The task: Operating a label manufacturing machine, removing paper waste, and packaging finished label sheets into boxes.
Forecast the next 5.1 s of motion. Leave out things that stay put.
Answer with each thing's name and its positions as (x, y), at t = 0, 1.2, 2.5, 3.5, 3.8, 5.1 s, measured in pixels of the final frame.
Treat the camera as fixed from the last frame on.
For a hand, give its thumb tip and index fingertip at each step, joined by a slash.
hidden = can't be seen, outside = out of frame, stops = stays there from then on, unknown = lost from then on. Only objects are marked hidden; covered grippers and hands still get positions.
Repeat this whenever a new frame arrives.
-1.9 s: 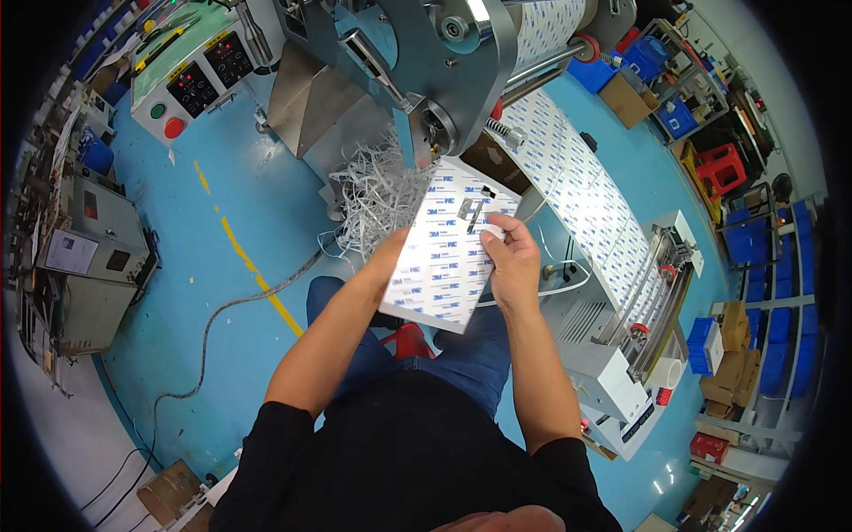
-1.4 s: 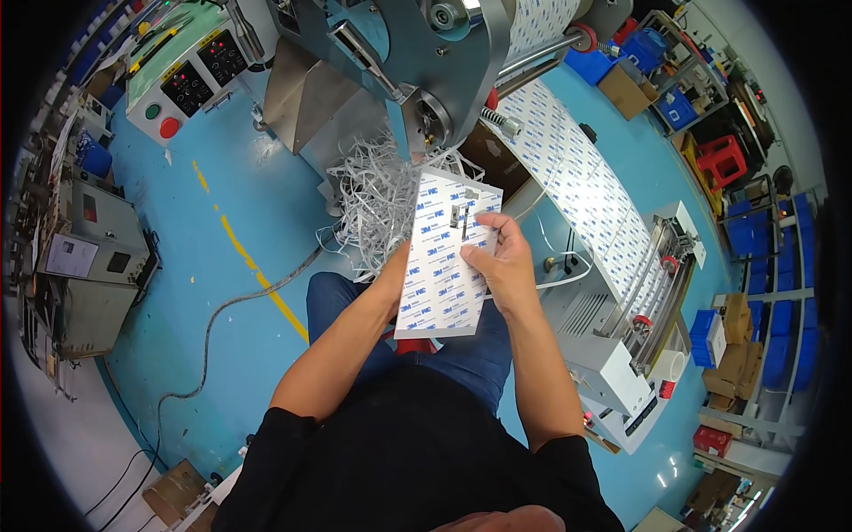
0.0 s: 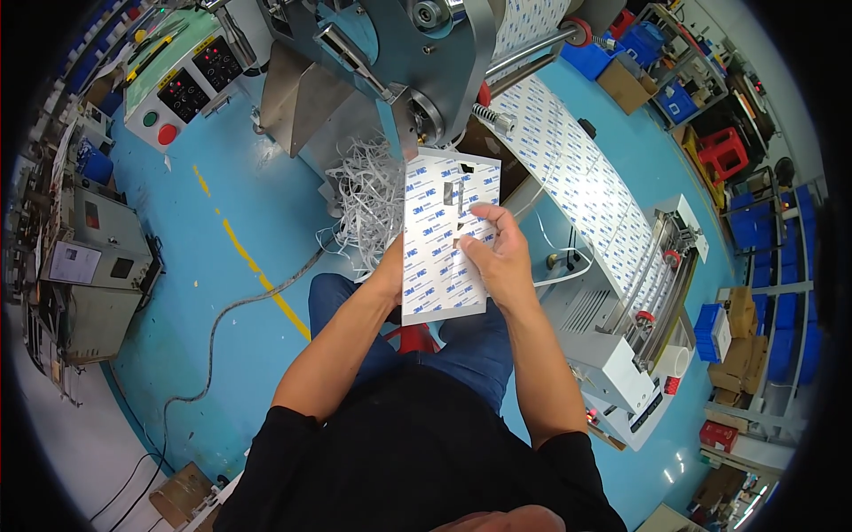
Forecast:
white 3M label sheet with cutouts: (447, 237) (460, 218) (506, 200) (515, 208) (552, 215) hidden
left hand: (436, 228)/(451, 221) (430, 221)/(446, 207) (417, 207)/(421, 200) (465, 243)/(467, 232) (444, 223)/(449, 209) (399, 315)/(397, 318)
right hand: (463, 242)/(475, 213) (474, 240)/(485, 210) (516, 221)/(530, 212) (512, 238)/(515, 236) (549, 249)/(569, 236) (663, 360)/(665, 351)

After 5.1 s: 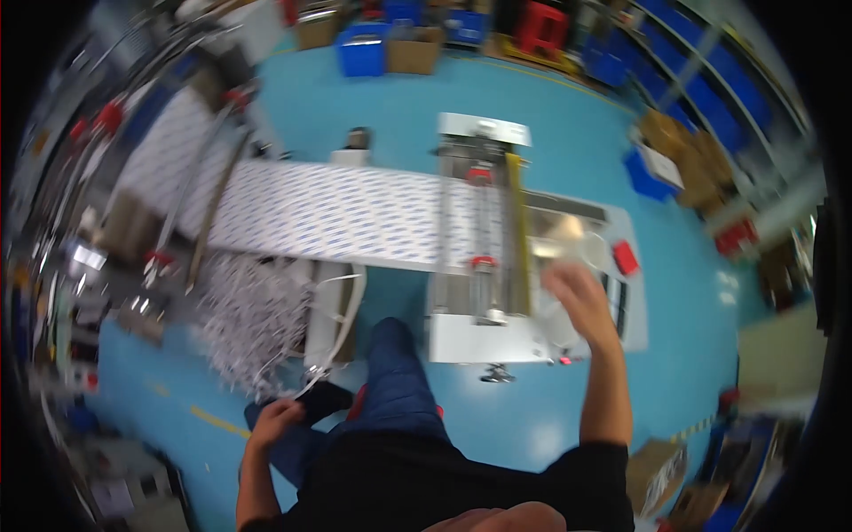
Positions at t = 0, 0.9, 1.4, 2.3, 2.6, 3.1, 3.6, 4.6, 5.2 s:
long white paper waste strips: (349, 319) (349, 319) (349, 319) (312, 297) (309, 309) (302, 335) (301, 330) (232, 300) (279, 325)
left hand: (297, 408)/(301, 410) (85, 397)/(71, 392) (189, 369)/(183, 360) (264, 277)/(275, 287) (262, 307)/(268, 315) (244, 323)/(250, 328) (244, 323)/(248, 329) (228, 332)/(239, 336) (216, 351)/(223, 355)
right hand: (552, 286)/(552, 273) (420, 389)/(418, 390) (385, 420)/(383, 406) (351, 401)/(340, 384) (350, 401)/(338, 384) (351, 400)/(341, 383) (352, 401)/(339, 384) (362, 354)/(343, 340) (336, 382)/(324, 363)

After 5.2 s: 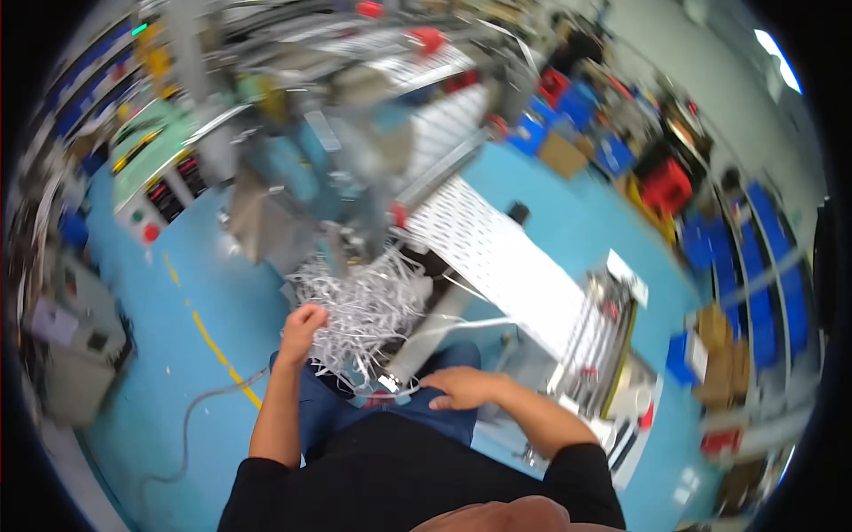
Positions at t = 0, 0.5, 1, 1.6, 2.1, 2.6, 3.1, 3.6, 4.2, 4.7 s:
long white paper waste strips: (399, 329) (400, 333) (365, 343) (472, 325) (447, 315) (419, 306) (422, 307) (424, 306) (401, 332) (395, 313)
left hand: (323, 312)/(325, 318) (293, 314)/(293, 321) (242, 315)/(247, 322) (454, 297)/(457, 300) (436, 295)/(427, 303) (363, 303)/(364, 311) (369, 306)/(368, 311) (367, 302)/(368, 310) (312, 304)/(312, 314) (282, 290)/(291, 297)
right hand: (435, 405)/(425, 384) (437, 415)/(432, 397) stops

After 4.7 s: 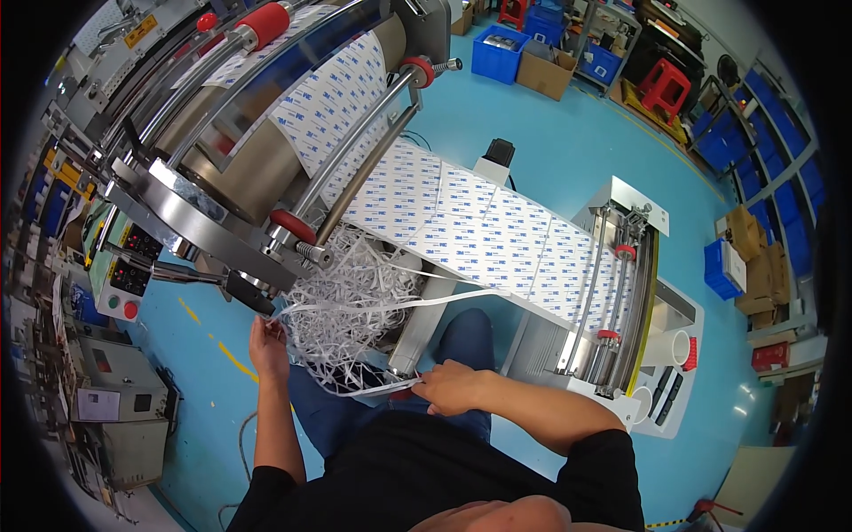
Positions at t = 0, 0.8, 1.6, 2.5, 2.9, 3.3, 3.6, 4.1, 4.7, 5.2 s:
long white paper waste strips: (373, 306) (362, 303) (362, 334) (395, 298) (385, 311) (383, 324) (377, 312) (378, 311) (382, 330) (388, 337)
left hand: (255, 320)/(265, 323) (240, 319)/(252, 326) (225, 331)/(226, 342) (343, 286)/(344, 295) (307, 314)/(310, 327) (301, 321)/(305, 332) (298, 319)/(301, 330) (268, 326)/(277, 334) (276, 358)/(280, 361) (260, 355)/(265, 356)
right hand: (431, 412)/(425, 392) (430, 413)/(422, 393) (431, 412)/(423, 395) (417, 409)/(407, 384) (383, 380)/(380, 363) (378, 367)/(377, 369) (354, 318)/(350, 313) (400, 304)/(390, 305) (423, 356)/(422, 337) (438, 385)/(443, 373)

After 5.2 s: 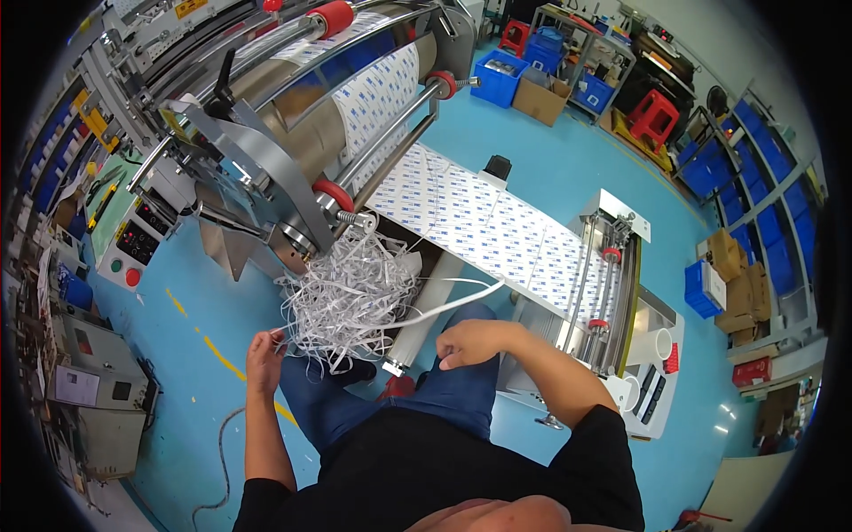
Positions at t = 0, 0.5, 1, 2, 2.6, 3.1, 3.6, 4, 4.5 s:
long white paper waste strips: (393, 325) (381, 326) (368, 320) (351, 318) (442, 313) (471, 301) (446, 302) (423, 300) (391, 326)
left hand: (265, 336)/(269, 337) (248, 337)/(255, 343) (230, 344)/(242, 346) (195, 359)/(203, 359) (208, 323)/(215, 329) (473, 270)/(462, 278) (416, 279)/(409, 285) (315, 286)/(315, 292) (290, 313)/(292, 320)
right hand: (446, 365)/(449, 355) (444, 389)/(448, 375) (443, 391)/(443, 377) (441, 345)/(444, 314) (452, 303)/(439, 303) (435, 380)/(434, 359) (434, 375)/(426, 353) (435, 376)/(427, 357) (439, 379)/(431, 360)

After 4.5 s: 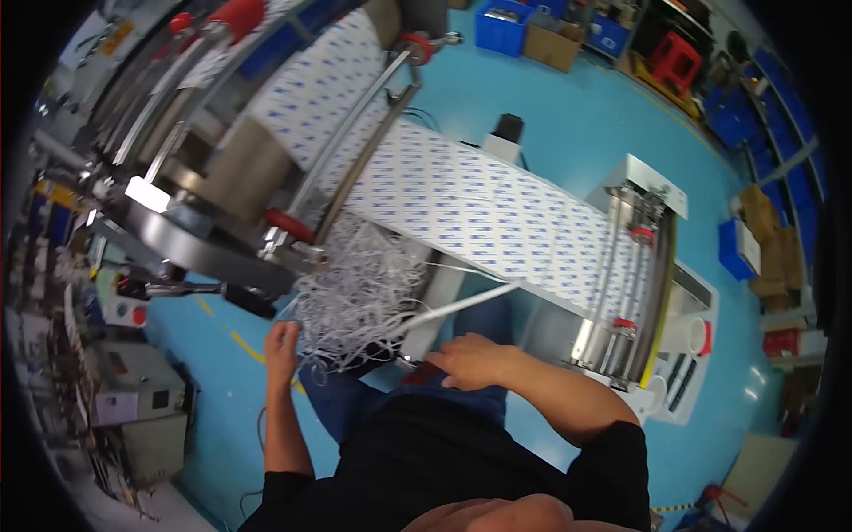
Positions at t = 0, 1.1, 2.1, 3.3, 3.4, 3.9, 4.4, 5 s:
long white paper waste strips: (399, 326) (380, 294) (375, 322) (346, 276) (346, 277) (335, 272) stops
left hand: (293, 326)/(297, 331) (273, 324)/(278, 328) (315, 286)/(315, 285) (264, 274)/(269, 280) (264, 275)/(267, 280) (274, 283)/(273, 283) (261, 285)/(261, 286) (230, 300)/(236, 299)
right hand: (448, 387)/(440, 365) (441, 382)/(431, 359) (398, 368)/(389, 344) (363, 354)/(354, 329) (362, 354)/(352, 328) (368, 358)/(359, 333) (366, 356)/(356, 332) (346, 344)/(342, 321)

